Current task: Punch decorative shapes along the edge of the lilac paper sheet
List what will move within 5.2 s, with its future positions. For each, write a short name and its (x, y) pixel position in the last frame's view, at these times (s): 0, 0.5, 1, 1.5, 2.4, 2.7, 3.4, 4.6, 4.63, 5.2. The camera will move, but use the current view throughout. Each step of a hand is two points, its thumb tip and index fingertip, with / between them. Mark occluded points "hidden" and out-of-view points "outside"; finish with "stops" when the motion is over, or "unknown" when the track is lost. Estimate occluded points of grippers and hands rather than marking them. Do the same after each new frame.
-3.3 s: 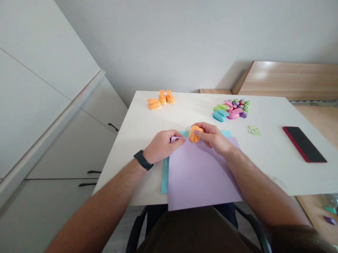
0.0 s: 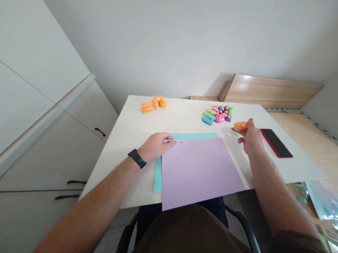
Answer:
orange craft punch: (241, 126) (202, 118) (191, 115) (192, 114) (195, 112) stops
orange craft punch: (163, 103) (163, 103) (163, 103) (163, 103) (164, 102) (180, 113) (190, 127) (189, 136) stops
right hand: (250, 119)/(240, 124) (200, 113)/(204, 113) (191, 110)/(192, 112) (178, 103)/(183, 100) (164, 101)/(168, 101) (185, 107)/(185, 109) (192, 126)/(190, 125) (190, 136)/(186, 130) (190, 136)/(187, 130) (190, 138)/(186, 135)

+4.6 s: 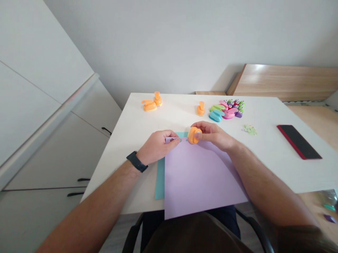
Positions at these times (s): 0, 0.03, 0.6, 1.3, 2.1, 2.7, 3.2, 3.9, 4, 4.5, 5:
orange craft punch: (194, 136) (194, 136) (195, 138) (195, 138) (195, 139) (200, 127) (200, 126) (205, 120) (206, 120) (208, 120) (199, 124)
left hand: (181, 140)/(179, 141) (181, 140)/(179, 141) (181, 139)/(179, 141) (181, 140)/(180, 142) (182, 141)/(180, 142) (181, 141)/(180, 143) (182, 141)/(180, 144) (182, 141)/(180, 144) (182, 142)/(179, 144) (182, 142)/(180, 145) (187, 154)/(187, 155)
right hand: (195, 136)/(191, 129) (195, 136)/(191, 129) (195, 138)/(190, 134) (195, 139)/(190, 135) (193, 137)/(191, 136) (200, 124)/(197, 123) (202, 119)/(198, 123) (214, 108)/(200, 123) (214, 108)/(200, 123) (215, 108)/(201, 123) (201, 118)/(198, 123)

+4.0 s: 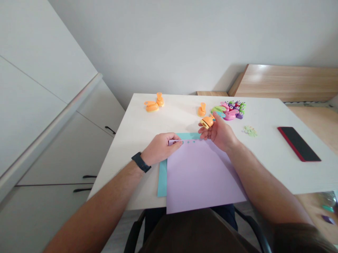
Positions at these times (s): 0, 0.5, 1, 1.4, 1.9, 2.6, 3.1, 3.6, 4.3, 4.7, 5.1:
orange craft punch: (208, 122) (209, 121) (200, 126) (193, 132) (193, 132) (193, 132) (193, 132) (193, 132) (193, 132) (196, 129) (206, 120)
left hand: (183, 143)/(181, 145) (184, 143)/(182, 146) (188, 155)/(188, 155) (189, 159)/(190, 157) (189, 158)/(190, 158) (189, 159)/(191, 158) (189, 159)/(190, 157) (188, 156)/(189, 155) (181, 145)/(181, 145) stops
right hand: (215, 110)/(201, 125) (216, 111)/(202, 124) (203, 120)/(200, 124) (195, 127)/(194, 129) (196, 127)/(199, 133) (200, 133)/(197, 145) (224, 124)/(219, 134) (257, 121)/(243, 129) (209, 131)/(206, 122) (197, 128)/(199, 126) (208, 118)/(212, 118)

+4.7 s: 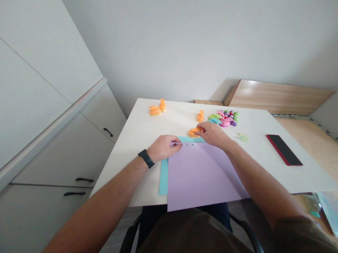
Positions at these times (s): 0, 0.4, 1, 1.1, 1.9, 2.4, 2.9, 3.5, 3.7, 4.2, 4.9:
orange craft punch: (195, 132) (204, 125) stops
orange craft punch: (155, 111) (155, 111) (155, 111) (154, 111) (170, 119) (201, 132) (203, 132) (202, 132) (202, 132) (202, 133) (200, 134)
right hand: (197, 132)/(198, 130) (206, 124)/(210, 123) (161, 118)/(164, 109) (152, 115)/(155, 107) (166, 119)/(172, 117) (204, 123)/(203, 130) (209, 123)/(204, 127) (209, 124)/(203, 128) (209, 125)/(203, 128) (210, 122)/(203, 128) (203, 130)/(198, 129)

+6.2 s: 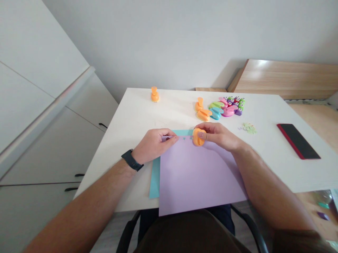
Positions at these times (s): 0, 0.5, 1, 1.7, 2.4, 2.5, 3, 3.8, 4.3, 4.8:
orange craft punch: (199, 137) (200, 138) (199, 138) (199, 138) (199, 136) (199, 136) (204, 127) (205, 121) stops
left hand: (179, 138)/(178, 140) (179, 138)/(178, 140) (179, 139)/(178, 140) (179, 139)/(178, 141) (180, 139)/(179, 141) (180, 140)/(179, 142) (180, 140)/(178, 142) (182, 147)/(182, 149) (185, 153)/(186, 156) (186, 158)/(187, 159)
right hand: (198, 134)/(194, 135) (198, 135)/(196, 137) (197, 134)/(196, 137) (196, 135)/(196, 136) (197, 136)/(196, 135) (197, 135)/(196, 135) (204, 121)/(202, 123) (210, 115)/(203, 116) (210, 113)/(204, 120) (219, 108)/(204, 121)

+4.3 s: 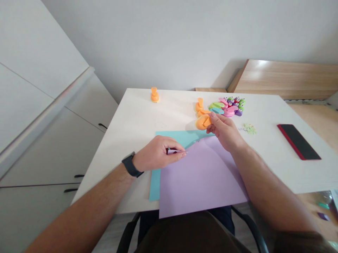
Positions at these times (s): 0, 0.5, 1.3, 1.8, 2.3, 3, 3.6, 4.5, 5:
orange craft punch: (204, 122) (207, 122) (196, 128) (193, 126) stops
left hand: (186, 155)/(186, 157) (187, 159)/(188, 161) (186, 161)/(187, 163) (185, 160)/(187, 161) (186, 162)/(187, 163) (186, 162)/(188, 163) (186, 163)/(189, 163) (184, 159)/(187, 158) (181, 147)/(181, 148)
right hand: (211, 114)/(204, 121) (220, 109)/(204, 122) (198, 123)/(197, 127) (200, 123)/(201, 127) (198, 130)/(196, 143) (199, 133)/(196, 144) (198, 136)/(195, 144) (228, 111)/(227, 126) (248, 104)/(239, 118)

